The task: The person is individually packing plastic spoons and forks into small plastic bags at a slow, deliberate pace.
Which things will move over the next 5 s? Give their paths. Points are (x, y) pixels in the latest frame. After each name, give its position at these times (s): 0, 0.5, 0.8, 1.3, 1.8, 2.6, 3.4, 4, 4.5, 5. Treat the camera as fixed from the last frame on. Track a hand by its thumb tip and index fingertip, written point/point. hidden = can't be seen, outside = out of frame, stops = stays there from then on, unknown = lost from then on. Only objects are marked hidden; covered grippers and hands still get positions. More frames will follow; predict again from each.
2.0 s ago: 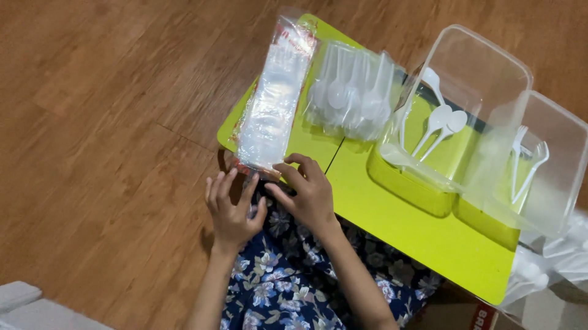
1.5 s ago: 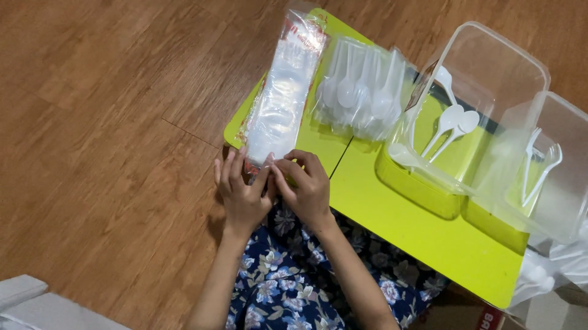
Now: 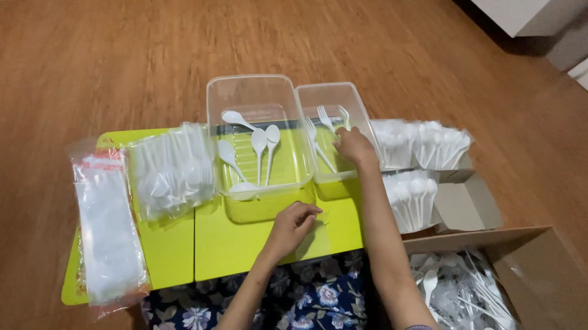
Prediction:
small clear plastic bag: (314, 246) (315, 248) (314, 248) (320, 242) (320, 241) (317, 245) (315, 258) (317, 254) (314, 262) (314, 264)
white plastic fork: (346, 121) (342, 108) (362, 173) (350, 195) (350, 194) (329, 213) (322, 240) (322, 240) (321, 248) (321, 246)
left hand: (313, 218)/(320, 212) (314, 223)/(317, 212) (316, 225)/(317, 218) (316, 228)/(316, 226) (316, 226)/(316, 223) (316, 225)/(312, 225) (310, 223)/(308, 216) stops
right hand: (336, 144)/(339, 135) (341, 127)/(345, 120) (359, 178)/(362, 168) (347, 201)/(348, 190) (344, 201)/(345, 190) (326, 222)/(350, 178) (323, 214)/(323, 203) (347, 306)/(344, 308) (247, 181)/(249, 159) (261, 168)/(264, 164)

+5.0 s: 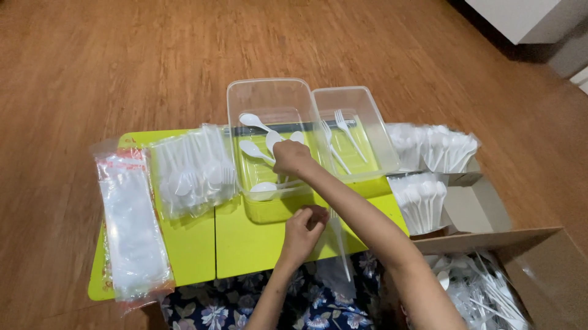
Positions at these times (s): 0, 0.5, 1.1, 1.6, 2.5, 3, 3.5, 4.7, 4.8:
small clear plastic bag: (335, 260) (333, 258) (334, 254) (335, 253) (331, 262) (335, 259) (318, 260) (299, 257) (288, 251)
white plastic fork: (341, 244) (340, 247) (342, 245) (342, 244) (341, 254) (346, 255) (319, 258) (307, 257) (296, 252)
white plastic spoon: (257, 153) (318, 122) (363, 184) (364, 183) (351, 205) (335, 245) (315, 251) (301, 255) (290, 251)
left hand: (326, 220)/(327, 217) (328, 222)/(327, 219) (331, 222)/(331, 220) (331, 222)/(329, 222) (337, 234)/(334, 221) (332, 221)/(331, 201) (322, 225)/(329, 214) (283, 237)/(286, 238) (278, 231)/(279, 227)
right hand: (280, 167)/(283, 163) (327, 156)/(323, 147) (344, 205)/(346, 198) (346, 204)/(349, 197) (356, 202)/(367, 185) (331, 216)/(325, 208) (339, 208)/(335, 200) (324, 219)/(320, 211) (317, 222)/(313, 213)

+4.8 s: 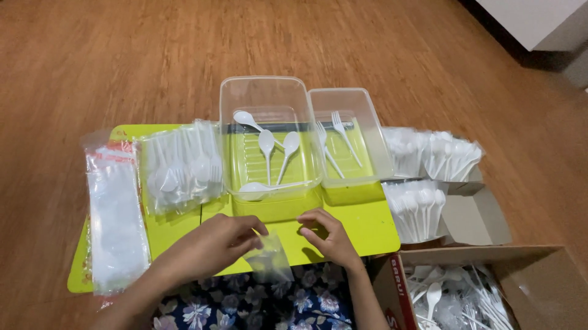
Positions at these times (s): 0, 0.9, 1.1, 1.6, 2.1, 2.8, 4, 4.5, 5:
small clear plastic bag: (270, 260) (201, 150) (202, 148) (202, 155) stops
small clear plastic bag: hidden hidden hidden hidden hidden hidden (252, 301) (328, 238) (331, 238)
white plastic fork: (329, 155) (329, 155) (329, 155) (329, 155) (329, 155) (329, 155) (329, 155) (329, 155) (322, 145)
left hand: (257, 243)/(259, 238) (179, 156)/(181, 153) (195, 186)/(199, 179) (204, 196)/(202, 185) (130, 327)/(123, 318) (119, 313)/(115, 291) (240, 300)/(239, 288) (324, 219)/(324, 215) (328, 225)/(329, 218)
right hand: (302, 232)/(298, 222) (267, 242)/(261, 235) (268, 242)/(262, 235) (263, 245)/(258, 239) (169, 307)/(160, 294) (155, 309)/(145, 302) (271, 234)/(267, 223) (341, 155)/(345, 142) (329, 165)/(333, 162)

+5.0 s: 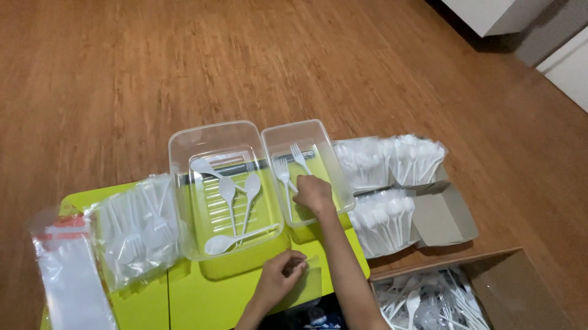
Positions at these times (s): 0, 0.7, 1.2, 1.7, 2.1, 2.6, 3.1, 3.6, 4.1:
small clear plastic bag: (309, 282) (301, 294) (299, 283) (300, 285) (297, 283) (298, 286) (300, 292) (300, 294) (295, 295)
white plastic fork: (288, 182) (315, 152) (324, 227) (315, 224) (318, 226) (319, 231) (314, 231) (316, 232) (306, 237)
left hand: (304, 268)/(305, 260) (294, 272)/(294, 269) (292, 268)/(292, 262) (292, 265)/(293, 260) (296, 269)/(295, 262) (295, 272)/(291, 268) (295, 275)/(292, 268) (296, 277)/(294, 266) (293, 275)/(290, 272)
right hand: (300, 197)/(304, 193) (328, 172)/(328, 161) (313, 239)/(316, 233) (307, 238)/(308, 228) (311, 238)/(313, 229) (310, 245)/(314, 235) (305, 249)/(309, 237) (306, 247)/(310, 235) (299, 255)/(301, 246)

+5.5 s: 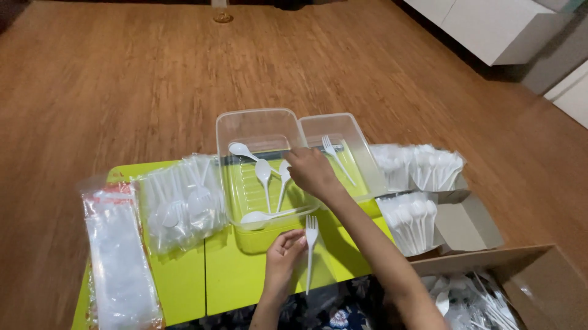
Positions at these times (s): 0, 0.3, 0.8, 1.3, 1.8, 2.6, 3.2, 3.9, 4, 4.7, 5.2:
small clear plastic bag: (314, 270) (312, 268) (314, 267) (315, 274) (323, 280) (327, 279) (328, 279) (326, 280) (325, 279) (320, 277) (318, 282)
white plastic fork: (311, 251) (310, 253) (310, 250) (315, 262) (322, 273) (327, 275) (327, 274) (326, 275) (325, 274) (313, 277) (312, 280)
white plastic spoon: (284, 182) (278, 191) (271, 192) (300, 160) (373, 231) (363, 230) (358, 228) (329, 237) (323, 240) (323, 273) (322, 280)
left hand: (303, 242)/(303, 232) (306, 243)/(308, 240) (305, 239)/(307, 238) (312, 250)/(311, 245) (322, 260)/(323, 258) (325, 263)/(326, 261) (326, 262)/(325, 261) (327, 260)/(321, 245) (325, 259)/(318, 242) (318, 251)/(317, 251) (318, 251)/(300, 226)
right hand: (293, 167)/(289, 157) (287, 170)/(283, 164) (289, 189)/(282, 175) (325, 156)/(319, 149) (380, 212)/(382, 206) (381, 212)/(383, 209) (371, 213)/(374, 210) (340, 229)/(346, 215) (336, 235)/(338, 218) (327, 251)/(332, 247) (326, 254)/(333, 251)

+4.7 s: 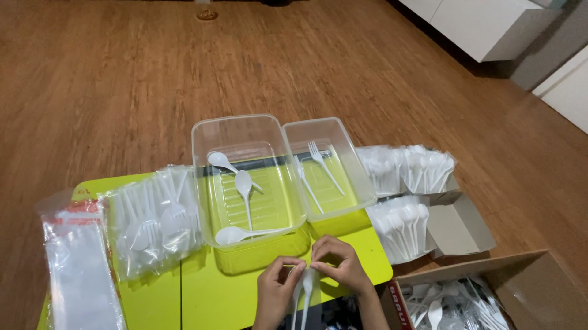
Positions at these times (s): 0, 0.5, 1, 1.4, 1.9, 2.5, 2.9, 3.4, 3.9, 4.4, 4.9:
small clear plastic bag: (305, 298) (303, 303) (308, 313) (301, 322) outside (116, 216) (120, 237) (127, 239) (117, 253) (117, 272) (117, 272)
white plastic fork: (298, 298) (297, 302) (311, 315) (303, 325) outside (108, 230) hidden hidden hidden hidden hidden
white plastic spoon: (308, 293) (307, 301) (302, 313) (293, 323) outside (106, 225) (112, 234) (117, 242) (113, 253) (112, 280) (112, 280)
left hand: (303, 268)/(302, 268) (302, 269)/(283, 241) (302, 282)/(300, 289) (287, 290)/(288, 296) (266, 297)/(265, 302) (44, 203)/(42, 184) (122, 248)/(122, 239) (158, 280)/(152, 260) (142, 287)/(136, 274) outside outside
right hand: (312, 269)/(317, 265) (311, 272)/(318, 269) (310, 281)/(310, 260) (308, 306)/(298, 284) (282, 304)/(284, 299) (250, 313)/(245, 312) (252, 318)/(247, 316) (248, 317)/(244, 316) (250, 316)/(248, 315) outside outside

